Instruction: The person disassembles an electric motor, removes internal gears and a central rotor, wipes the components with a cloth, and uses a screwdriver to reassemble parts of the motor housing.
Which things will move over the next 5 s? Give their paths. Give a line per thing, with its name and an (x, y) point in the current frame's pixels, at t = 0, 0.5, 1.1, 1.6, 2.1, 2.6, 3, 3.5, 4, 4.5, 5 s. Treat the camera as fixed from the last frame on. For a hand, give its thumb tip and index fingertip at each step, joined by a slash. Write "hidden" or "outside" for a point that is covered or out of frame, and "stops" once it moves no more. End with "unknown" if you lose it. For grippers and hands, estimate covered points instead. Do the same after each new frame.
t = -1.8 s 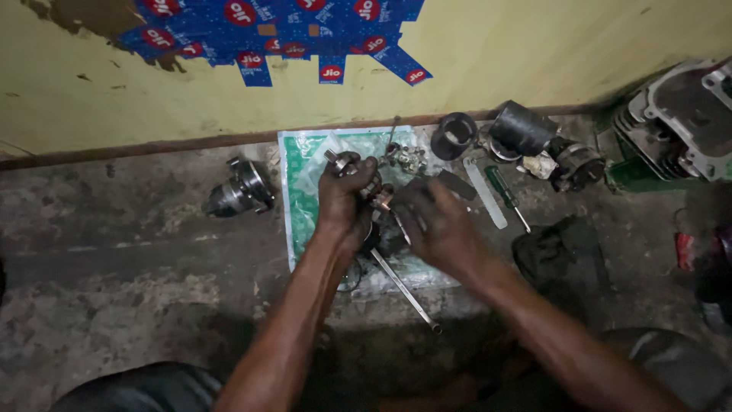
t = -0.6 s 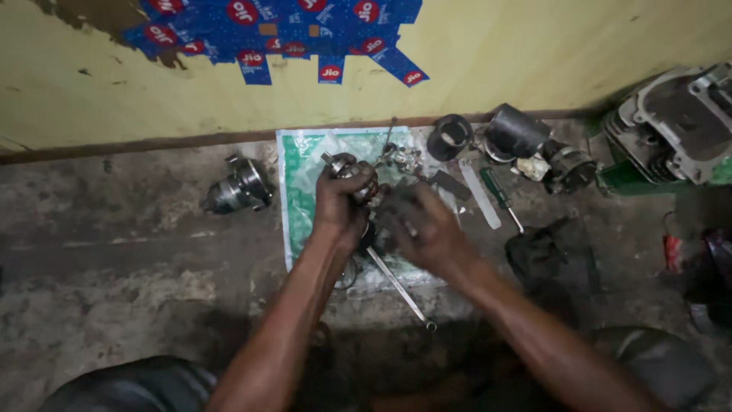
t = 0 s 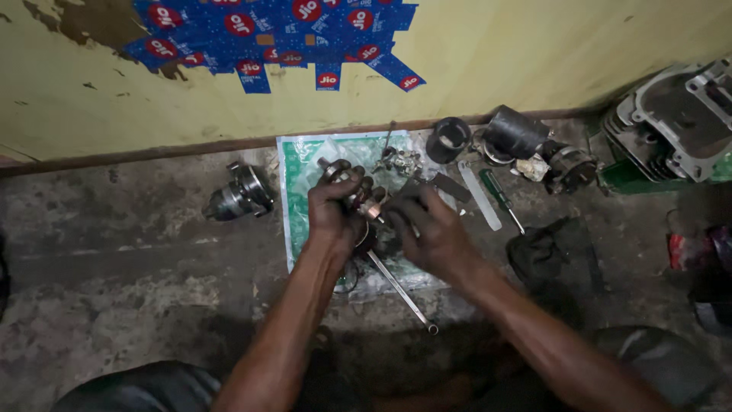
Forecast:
motor rotor with copper commutator: (352, 191) (346, 192) (344, 197) (333, 208) (353, 207) (354, 210) (348, 218) (398, 233) (449, 207) (432, 186) (449, 199)
round black motor end housing: (364, 238) (364, 238) (364, 238) (364, 238) (364, 238) (364, 238) (364, 238) (364, 238) (353, 243) (362, 227) (326, 213)
dark cleaning cloth: (551, 259) (551, 259) (551, 259) (518, 259) (381, 243) (395, 250) (515, 218) (518, 241) stops
dark sandpaper strip: (395, 208) (382, 209) (409, 232) (431, 250) stops
left hand: (354, 180)/(348, 165) (360, 185)/(348, 172) (351, 187)/(338, 178) (328, 185)/(330, 185) (348, 182)/(364, 191) (360, 199)/(354, 192) (336, 205)/(327, 196) (389, 219)/(373, 173) (367, 265)/(341, 226) (383, 241)/(357, 197) (362, 218)/(325, 183)
right hand: (392, 217)/(389, 206) (377, 226)/(376, 210) (429, 187)/(430, 181) (508, 261)/(516, 242) (390, 244)/(385, 218) (415, 192)/(398, 194) (488, 191)/(510, 182) (396, 209)/(384, 204) (452, 178)/(454, 179) (430, 185)/(431, 157) (452, 179)/(443, 164)

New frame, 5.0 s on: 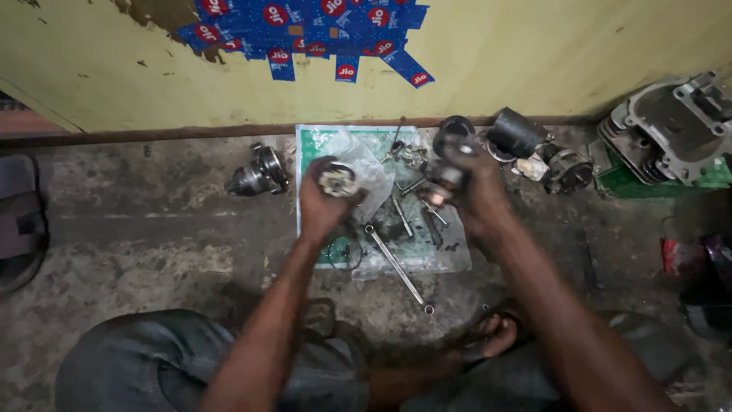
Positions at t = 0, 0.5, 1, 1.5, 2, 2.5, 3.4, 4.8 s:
motor rotor with copper commutator: (447, 176) (446, 180) hidden hidden hidden hidden (435, 202) (407, 195)
round black motor end housing: (337, 182) (284, 169) (318, 177) (316, 177) (318, 179) (330, 192) (385, 211) (379, 205)
clear plastic bag: (361, 166) (361, 166) (352, 185) (314, 175) stops
small metal brush plate: (409, 154) (409, 154) (409, 154) (409, 154) (387, 153) (376, 160) (401, 170) hidden
left hand: (369, 190)/(338, 157) (288, 152)/(283, 150) (324, 159)/(323, 159) (322, 160)/(322, 158) (326, 160)/(326, 158) (345, 169)/(344, 178) (392, 173)/(395, 183) (353, 161)/(377, 161)
right hand: (451, 157)/(444, 145) (437, 189)/(448, 181) (374, 182)/(381, 173) (417, 188)/(407, 177) (390, 172)/(395, 165) (371, 165)/(381, 169) (403, 183)/(405, 186) (386, 208)/(391, 193)

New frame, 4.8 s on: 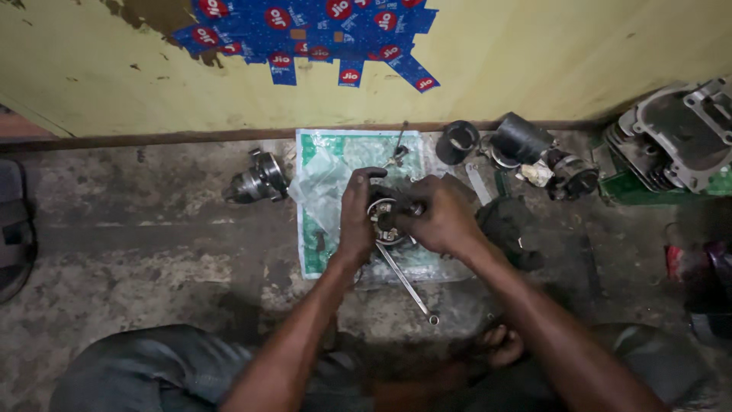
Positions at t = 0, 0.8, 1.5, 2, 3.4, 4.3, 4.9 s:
motor rotor with copper commutator: (416, 211) (407, 214) (408, 211) (437, 199) (432, 219) (452, 186) (434, 211)
round black motor end housing: (387, 221) (386, 223) (387, 224) (379, 218) (392, 220) (390, 204) (388, 202)
left hand: (361, 175)/(385, 175) (365, 177)/(382, 176) (365, 181)/(382, 181) (352, 176)/(372, 178) (394, 218)/(398, 191) (402, 232)/(393, 186) (404, 225)/(392, 181)
right hand: (394, 224)/(399, 208) (389, 225)/(401, 208) (387, 224)/(404, 207) (408, 201)/(415, 197) (410, 204)/(407, 204) (439, 185)/(434, 162) (424, 228)/(407, 190)

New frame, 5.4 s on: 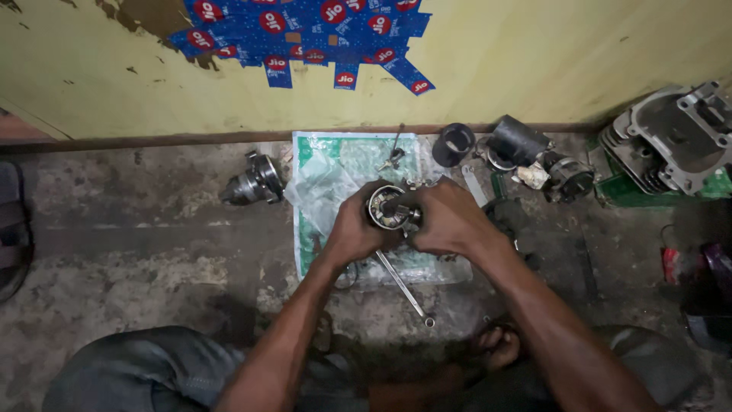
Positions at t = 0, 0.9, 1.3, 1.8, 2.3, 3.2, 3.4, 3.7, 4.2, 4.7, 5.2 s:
motor rotor with copper commutator: (414, 220) (414, 218) (441, 171) (411, 185) (410, 186) (401, 195) (405, 194) (406, 198) (396, 192) (348, 168) (292, 165)
round black motor end housing: (389, 208) (387, 207) (385, 206) (394, 211) (392, 212) (384, 208) (384, 209) (384, 213) (378, 208) (358, 206) (313, 199)
left hand: (399, 236)/(393, 189) (399, 235)/(393, 189) (399, 233)/(388, 188) (407, 239)/(399, 192) (406, 239)/(400, 194) (398, 235)/(394, 189) (397, 235)/(380, 189) (399, 240)/(385, 197) (393, 235)/(384, 191) (336, 182)/(361, 180) (264, 156)/(307, 160)
right hand: (422, 236)/(398, 206) (411, 238)/(393, 205) (421, 183)/(421, 164) (405, 179)/(413, 159) (391, 194)/(402, 172) (386, 211)/(372, 166) (397, 207)/(407, 166) (418, 207)/(388, 179) (430, 190)/(413, 161) (449, 217)/(449, 202) (499, 198)/(520, 190)

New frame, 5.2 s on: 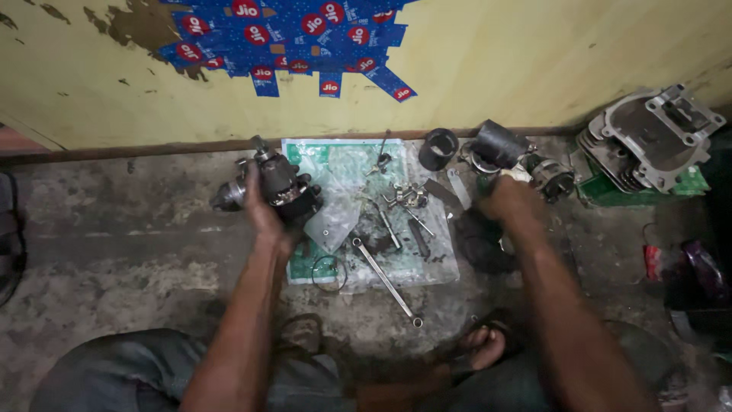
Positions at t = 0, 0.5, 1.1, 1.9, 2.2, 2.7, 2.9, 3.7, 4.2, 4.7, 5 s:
motor rotor with copper commutator: (276, 173) (314, 179) (343, 193) (345, 198) (347, 199) (342, 201) (342, 201) (342, 196) (358, 171) (351, 188) (353, 189)
round black motor end housing: (296, 205) (324, 212) (343, 221) (341, 221) (343, 223) (338, 222) (337, 221) (338, 220) (352, 204) (353, 210) (353, 210)
green-handled screwdriver: (484, 188) (496, 224) (435, 162) (405, 182) (403, 185) (407, 189) (404, 190) (404, 191) (422, 177) (415, 182) (412, 182)
left hand: (248, 165)/(291, 168) (293, 169)/(323, 174) (326, 193)/(349, 189) (338, 199)/(350, 195) (340, 200)/(349, 198) (336, 204)/(345, 191) (335, 205)/(347, 190) (338, 200)/(345, 192) (367, 232)/(348, 164) (380, 213)/(347, 166) (380, 212)/(349, 168)
right hand: (480, 202)/(500, 194) (488, 206)/(496, 202) (413, 185)/(410, 175) (365, 211)/(371, 206) (363, 214)/(369, 209) (371, 211)/(378, 208) (366, 216)/(377, 213) (366, 216)/(383, 221) (388, 190)/(393, 190) (375, 202)/(387, 199) (373, 204)/(389, 200)

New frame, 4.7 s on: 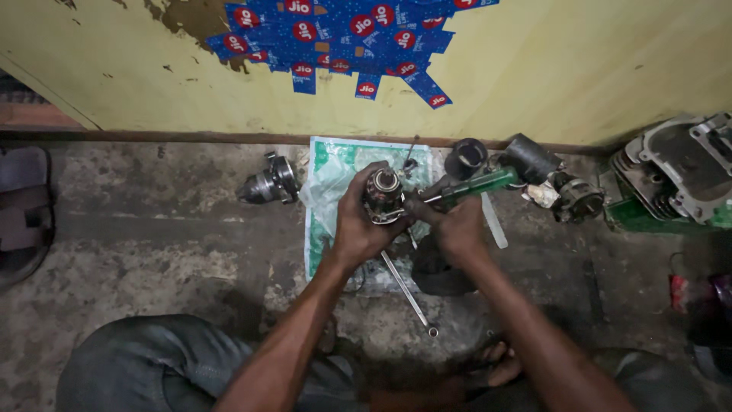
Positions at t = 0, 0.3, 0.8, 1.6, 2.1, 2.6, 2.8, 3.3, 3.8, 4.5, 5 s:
green-handled screwdriver: (464, 190) (463, 190) (465, 191) (468, 182) (465, 193) (471, 197) (468, 197) (463, 195) (470, 197) (472, 198) (454, 228)
left hand: (413, 216)/(383, 166) (412, 215)/(385, 168) (417, 216)/(386, 169) (420, 226)/(386, 159) (406, 214)/(382, 166) (417, 215)/(392, 177) (417, 212)/(392, 174) (416, 224)/(384, 170) stops
right hand: (408, 205)/(420, 203) (406, 207)/(422, 204) (409, 208)/(420, 207) (417, 195)/(431, 195) (407, 211)/(416, 202) (413, 210)/(432, 211) (409, 212)/(427, 209) (408, 211)/(422, 208) (415, 207)/(431, 204) (412, 209)/(430, 209) (401, 221)/(419, 216)

